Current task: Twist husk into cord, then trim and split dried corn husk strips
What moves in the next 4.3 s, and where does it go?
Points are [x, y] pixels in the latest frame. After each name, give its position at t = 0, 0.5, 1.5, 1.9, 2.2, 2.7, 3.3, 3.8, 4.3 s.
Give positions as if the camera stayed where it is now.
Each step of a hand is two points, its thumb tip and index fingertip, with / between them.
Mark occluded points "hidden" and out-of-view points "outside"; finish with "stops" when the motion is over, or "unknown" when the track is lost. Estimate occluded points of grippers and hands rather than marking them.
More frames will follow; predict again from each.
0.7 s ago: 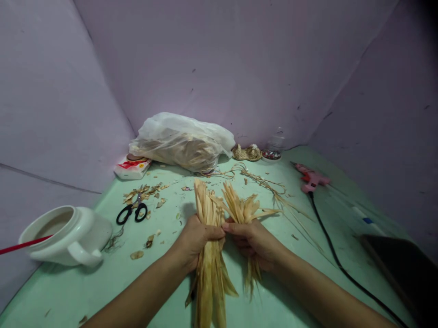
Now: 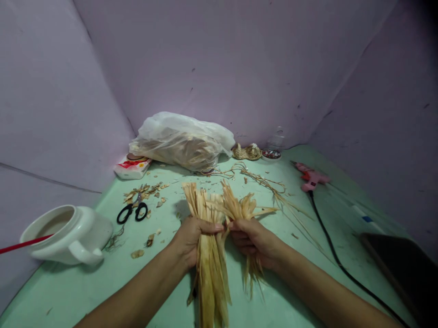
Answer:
large bunch of thin husk strips: [247, 232] [289, 192] [245, 233] [246, 233] [246, 234] [257, 215] [248, 229] [248, 231] [249, 233]
left hand: [223, 230]/[227, 224] [219, 225]/[217, 222] [224, 234]/[225, 218] [223, 234]/[233, 224] [223, 234]/[233, 225] [219, 224]/[220, 215] [225, 229]/[223, 216] [226, 231]/[227, 214] [226, 232]/[230, 220]
right hand: [229, 227]/[239, 229] [285, 183]/[290, 185] [222, 225]/[235, 228] [225, 227]/[239, 231] [227, 230]/[240, 231] [246, 203]/[246, 207] [223, 217]/[235, 222] [223, 225]/[236, 227] [226, 229]/[238, 231]

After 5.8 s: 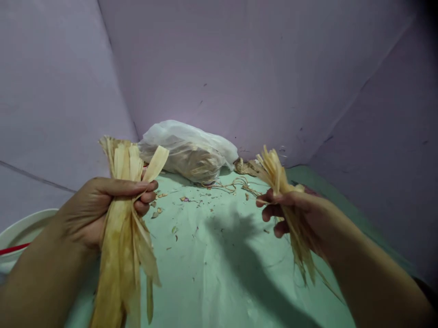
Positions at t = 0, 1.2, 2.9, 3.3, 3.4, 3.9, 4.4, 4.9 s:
bundle of wide corn husks: [123, 228] [176, 245] [199, 267] [196, 264] stops
large bunch of thin husk strips: [287, 208] [243, 281] stops
small bunch of thin husk strips: hidden hidden hidden [284, 216] [292, 225] [235, 237] stops
left hand: [144, 192]/[150, 185] [199, 224]/[197, 216] unknown
right hand: [273, 198]/[267, 196] [243, 291]/[228, 253] [220, 234]/[219, 238] [281, 200]/[287, 204] [286, 196]/[289, 200] [215, 237]/[226, 240] [216, 236]/[225, 239] [214, 240]/[224, 241]

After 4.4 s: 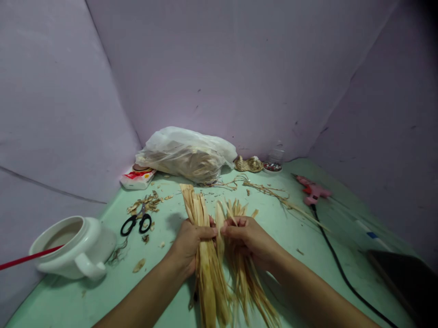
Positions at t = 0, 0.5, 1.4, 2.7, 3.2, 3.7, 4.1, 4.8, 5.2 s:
small bunch of thin husk strips: [236, 228] [237, 228] [239, 230] [236, 228] [236, 228] [250, 210] [295, 199] [243, 229] [237, 232]
left hand: [219, 233]/[214, 223] [223, 234]/[215, 225] [221, 233]/[216, 224] [223, 233]/[214, 223] [221, 235]/[215, 227] [213, 225]/[207, 217] [214, 225]/[206, 217] [221, 226]/[219, 225] [220, 221]/[226, 219]
right hand: [219, 229]/[227, 232] [217, 233]/[227, 234] [227, 230]/[235, 230] [219, 227]/[227, 230] [220, 235]/[229, 238] [250, 208]/[249, 207] [291, 177]/[291, 184] [230, 208]/[237, 223] [216, 234]/[224, 240]

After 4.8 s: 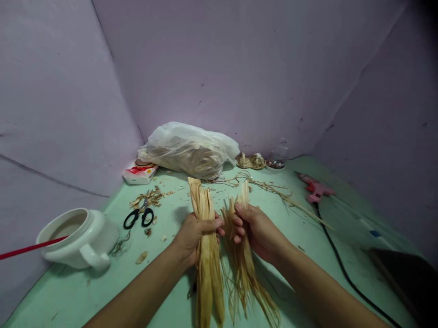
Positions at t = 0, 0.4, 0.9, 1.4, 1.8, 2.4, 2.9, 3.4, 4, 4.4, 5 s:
bundle of wide corn husks: [208, 249] [211, 251] [209, 250] [208, 250] [208, 249] [209, 251] [209, 253] [198, 250] [204, 246] [207, 247] [207, 248]
small bunch of thin husk strips: [245, 224] [239, 227] [241, 225] [240, 226] [241, 224] [241, 225] [242, 226] [263, 216] [261, 210] [241, 226] [241, 225]
left hand: [224, 221]/[222, 220] [222, 216]/[228, 214] [226, 225]/[227, 216] [226, 228]/[225, 211] [226, 230]/[225, 212] [224, 231]/[226, 213] [222, 235]/[231, 224] [213, 225]/[215, 225] [219, 222]/[217, 213] [224, 224]/[221, 211] [226, 227]/[223, 213]
right hand: [233, 203]/[240, 218] [218, 228]/[226, 234] [221, 222]/[228, 228] [218, 228]/[227, 227] [224, 231]/[230, 229] [227, 233]/[232, 233] [230, 236]/[238, 233] [257, 215]/[256, 213] [263, 214]/[264, 213] [220, 227]/[228, 226] [220, 230]/[229, 231]

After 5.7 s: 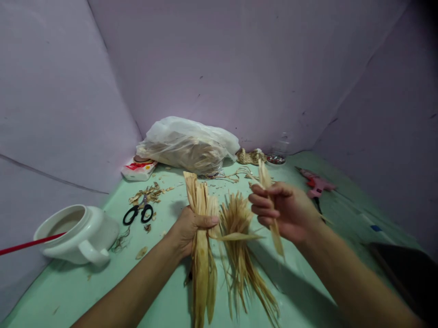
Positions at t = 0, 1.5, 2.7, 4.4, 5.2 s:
small bunch of thin husk strips: [270, 204] [239, 222] [302, 186] [241, 222] [336, 182]
left hand: [222, 223]/[222, 210] [226, 228]/[225, 213] [222, 221]/[211, 210] [224, 222]/[213, 212] [221, 219]/[210, 214]
right hand: [266, 194]/[268, 196] [221, 223]/[235, 225] [286, 178]/[288, 186] [236, 221]/[240, 219] [312, 173]/[312, 180]

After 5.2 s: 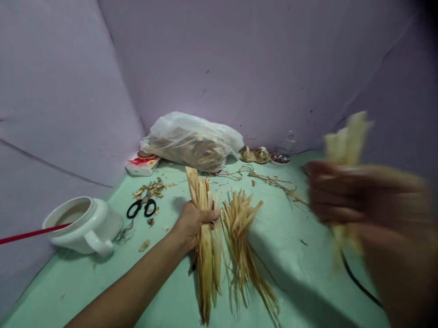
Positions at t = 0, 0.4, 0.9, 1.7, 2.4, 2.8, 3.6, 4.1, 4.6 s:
small bunch of thin husk strips: [344, 180] [242, 219] [242, 219] [293, 201] [240, 223] [271, 200] [239, 221] [243, 217] [247, 219]
left hand: [224, 215]/[212, 210] [228, 217]/[221, 210] [228, 220]/[219, 213] [219, 212]/[208, 204] [224, 216]/[215, 210] [223, 214]/[213, 206] [218, 200]/[222, 206] [220, 205]/[224, 206] [228, 217]/[231, 213]
right hand: [320, 171]/[319, 178] [220, 221]/[229, 225] [220, 223]/[228, 223] [275, 184]/[283, 185] [215, 221]/[222, 225] [253, 192]/[266, 198] [222, 223]/[226, 219] [224, 214]/[233, 216] [224, 211]/[229, 205]

